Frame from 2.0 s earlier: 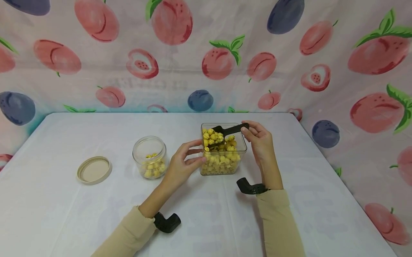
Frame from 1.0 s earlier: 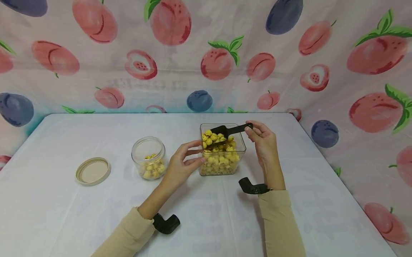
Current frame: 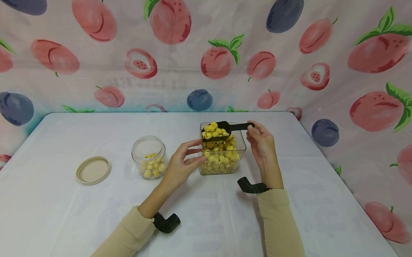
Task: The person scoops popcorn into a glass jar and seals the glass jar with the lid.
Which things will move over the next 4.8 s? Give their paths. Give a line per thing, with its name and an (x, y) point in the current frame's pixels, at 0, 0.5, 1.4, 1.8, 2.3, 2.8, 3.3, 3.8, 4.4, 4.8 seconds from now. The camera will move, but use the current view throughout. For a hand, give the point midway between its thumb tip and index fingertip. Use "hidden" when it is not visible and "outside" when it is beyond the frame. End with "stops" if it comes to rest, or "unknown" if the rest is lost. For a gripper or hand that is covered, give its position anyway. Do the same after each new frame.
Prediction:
black plastic scoop: (227, 128) (230, 126) (233, 120) (232, 118) (229, 117) (224, 116) (214, 116) (202, 120) (189, 127) (184, 130)
left hand: (205, 149) (205, 149) (203, 148) (198, 143) (182, 133) (159, 128) (145, 134) (140, 144) (144, 150) (144, 151)
right hand: (249, 123) (254, 122) (257, 118) (258, 117) (256, 115) (252, 114) (243, 114) (231, 117) (219, 124) (213, 127)

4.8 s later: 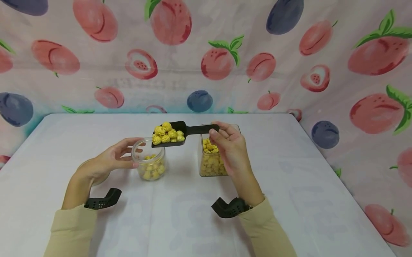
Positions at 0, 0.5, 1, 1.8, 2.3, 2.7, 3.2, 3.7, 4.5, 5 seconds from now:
black plastic scoop: (183, 131) (178, 134) (176, 134) (175, 136) (176, 138) (175, 138) (175, 137) (175, 137) (181, 132) (198, 123)
right hand: (212, 128) (204, 131) (201, 131) (199, 132) (199, 133) (198, 134) (198, 133) (199, 132) (208, 128) (227, 120)

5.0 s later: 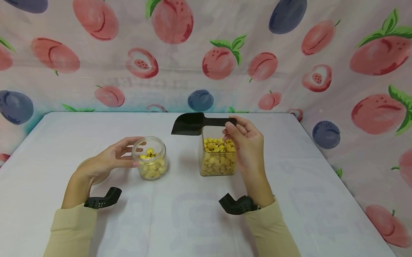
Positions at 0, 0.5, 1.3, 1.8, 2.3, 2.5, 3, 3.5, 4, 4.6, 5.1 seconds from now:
black plastic scoop: (200, 123) (220, 115) (239, 114) (245, 116) (250, 120) (250, 123) (245, 129) (243, 132) (240, 137) stops
left hand: (144, 151) (142, 149) (155, 128) (186, 136) (204, 147) stops
right hand: (229, 120) (250, 113) (270, 111) (275, 110) (279, 109) (277, 109) (262, 112) (248, 114) (243, 117) (240, 116) (240, 119)

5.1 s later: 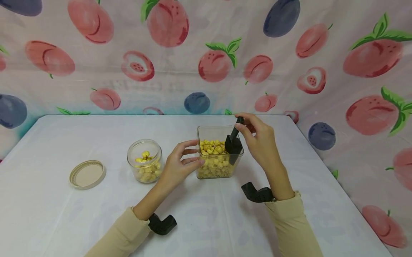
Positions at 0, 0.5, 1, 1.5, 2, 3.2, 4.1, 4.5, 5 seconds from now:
right hand: (236, 121) (236, 119) (230, 123) (237, 119) (234, 125) (240, 131) (240, 130) (246, 127) (243, 129)

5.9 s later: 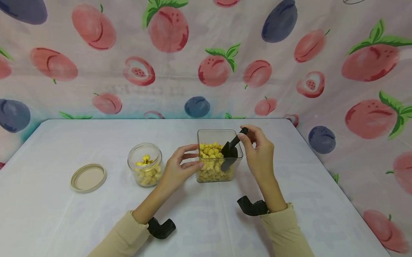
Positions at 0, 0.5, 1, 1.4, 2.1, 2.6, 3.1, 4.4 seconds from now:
black plastic scoop: (230, 148) (228, 150) (228, 149) (226, 149) (226, 147) (228, 147) (226, 148) (220, 149)
right hand: (241, 131) (239, 133) (244, 133) (244, 134) (247, 134) (249, 137) (246, 139) (241, 139)

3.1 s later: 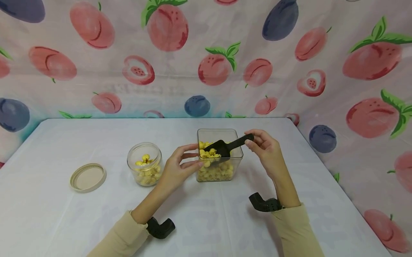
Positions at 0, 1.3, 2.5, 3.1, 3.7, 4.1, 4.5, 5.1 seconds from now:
black plastic scoop: (226, 148) (220, 148) (226, 143) (223, 145) (228, 140) (231, 137) (232, 133) (232, 131)
right hand: (246, 138) (241, 138) (249, 136) (245, 137) (251, 136) (254, 134) (257, 131) (257, 130)

